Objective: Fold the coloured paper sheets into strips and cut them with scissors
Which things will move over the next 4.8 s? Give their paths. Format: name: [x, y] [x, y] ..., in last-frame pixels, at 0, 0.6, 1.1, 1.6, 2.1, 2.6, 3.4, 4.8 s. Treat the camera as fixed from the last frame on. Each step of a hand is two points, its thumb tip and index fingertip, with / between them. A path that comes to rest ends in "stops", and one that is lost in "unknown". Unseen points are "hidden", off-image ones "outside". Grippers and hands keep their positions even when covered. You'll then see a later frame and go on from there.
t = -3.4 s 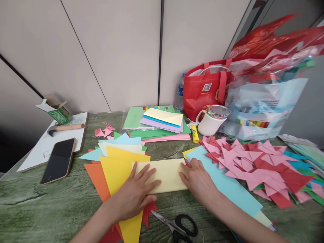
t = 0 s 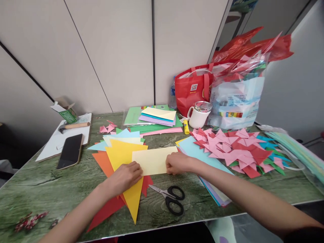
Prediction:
pale cream paper sheet: [154, 161] [155, 160] [150, 145] [156, 89] [159, 112] stops
yellow paper sheet: [126, 163] [126, 163] [126, 163] [126, 163] [126, 163] [126, 160] [126, 147] [150, 158]
right hand: [170, 172]/[172, 176] [182, 170]/[181, 172] [169, 136]/[168, 139] [171, 92]/[169, 92] [150, 138]/[150, 140] [135, 148]/[141, 150] [136, 149]/[149, 146] [174, 167]/[168, 168]

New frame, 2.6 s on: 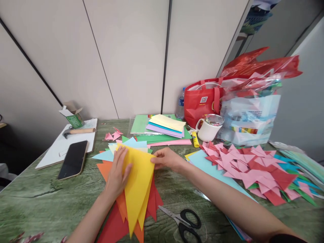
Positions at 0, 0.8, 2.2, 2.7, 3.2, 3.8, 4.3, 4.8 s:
yellow paper sheet: [137, 174] [139, 161] [164, 173] [166, 172] [166, 169] [168, 167] stops
left hand: [130, 163]/[129, 150] [127, 161]/[131, 153] [143, 218]/[151, 169] [145, 184]/[135, 196] [146, 173]/[149, 159] [156, 188]/[170, 177] [153, 183]/[169, 175] [154, 182]/[167, 173]
right hand: [147, 161]/[152, 163] [150, 164]/[163, 160] [189, 186]/[182, 186] [188, 188]/[184, 183] [178, 167]/[180, 165] [181, 165]/[180, 157] [180, 166]/[179, 169] [180, 165]/[179, 168]

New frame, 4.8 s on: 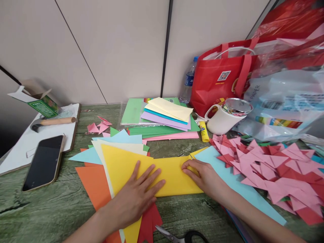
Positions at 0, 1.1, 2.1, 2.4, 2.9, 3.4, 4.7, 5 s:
left hand: [150, 193]/[167, 183] [151, 192]/[163, 179] stops
right hand: [184, 169]/[182, 171] [185, 170]/[187, 170] [186, 169]/[183, 159] [186, 169]/[183, 158] [186, 168]/[183, 158] stops

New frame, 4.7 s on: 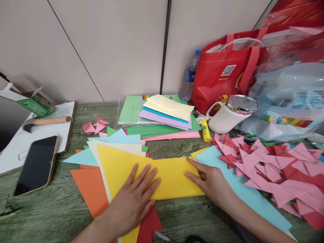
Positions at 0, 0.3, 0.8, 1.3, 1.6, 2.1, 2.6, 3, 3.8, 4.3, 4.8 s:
yellow paper sheet: [170, 178] [170, 178] [170, 178] [170, 178] [170, 178] [170, 178] [169, 177] [162, 177] [170, 182] [167, 186] [162, 188]
left hand: [151, 195]/[161, 180] [150, 195]/[161, 180] [150, 195]/[162, 180] [150, 195]/[162, 180] [151, 195]/[163, 180] [151, 196]/[162, 180] [157, 205]/[163, 181] [159, 229]/[165, 184] [149, 235]/[169, 202] outside/[139, 208] [113, 241]/[129, 206]
right hand: [187, 171]/[186, 159] [187, 172]/[186, 159] [187, 171]/[187, 159] [188, 171]/[187, 162] [188, 169]/[187, 162] [188, 168]/[187, 160] [190, 171]/[189, 163] [164, 191]/[164, 190] [195, 195]/[197, 201] [197, 196]/[199, 199] [202, 204]/[190, 204]

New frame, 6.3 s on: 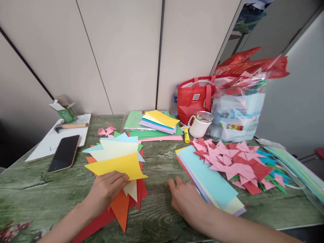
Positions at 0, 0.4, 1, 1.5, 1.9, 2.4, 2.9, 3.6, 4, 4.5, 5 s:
yellow paper sheet: [120, 167] [140, 176] [141, 178] [148, 179] [151, 191] [158, 179] [155, 173] [159, 172] stops
black-handled scissors: [198, 192] [208, 168] [200, 167] stops
left hand: [127, 181]/[131, 181] [133, 186]/[130, 159] [121, 178]/[124, 166] [125, 180]/[136, 178] [126, 182]/[142, 179] [141, 171]/[149, 168] [140, 170]/[143, 157] [146, 184]/[155, 173] [145, 178]/[153, 169] stops
right hand: [180, 191]/[172, 187] [179, 165]/[175, 161] [157, 175]/[151, 157] [170, 194]/[159, 187] [165, 223]/[152, 202] [163, 180]/[170, 181] [159, 166]/[159, 161] [156, 164]/[155, 159] [157, 161]/[152, 157] stops

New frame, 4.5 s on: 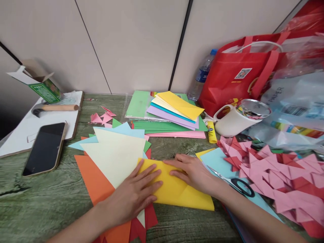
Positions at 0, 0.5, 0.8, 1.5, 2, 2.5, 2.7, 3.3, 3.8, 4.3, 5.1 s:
yellow paper sheet: [174, 186] [173, 186] [173, 185] [173, 184] [173, 185] [173, 184] [172, 183] [167, 182] [172, 181] stops
left hand: [154, 196]/[165, 184] [154, 196]/[164, 184] [154, 196]/[164, 183] [154, 195]/[163, 182] [154, 195]/[163, 182] [154, 196]/[164, 179] [154, 195]/[164, 179] [154, 193]/[162, 181] [160, 184]/[164, 176] [162, 186]/[171, 176] [169, 191]/[170, 175]
right hand: [171, 171]/[164, 162] [170, 170]/[164, 161] [171, 170]/[164, 161] [171, 169]/[163, 161] [171, 169]/[164, 160] [171, 169]/[165, 160] [171, 169]/[165, 160] [177, 182]/[172, 174] [192, 206]/[178, 191] [190, 204]/[180, 186] [189, 205]/[182, 182]

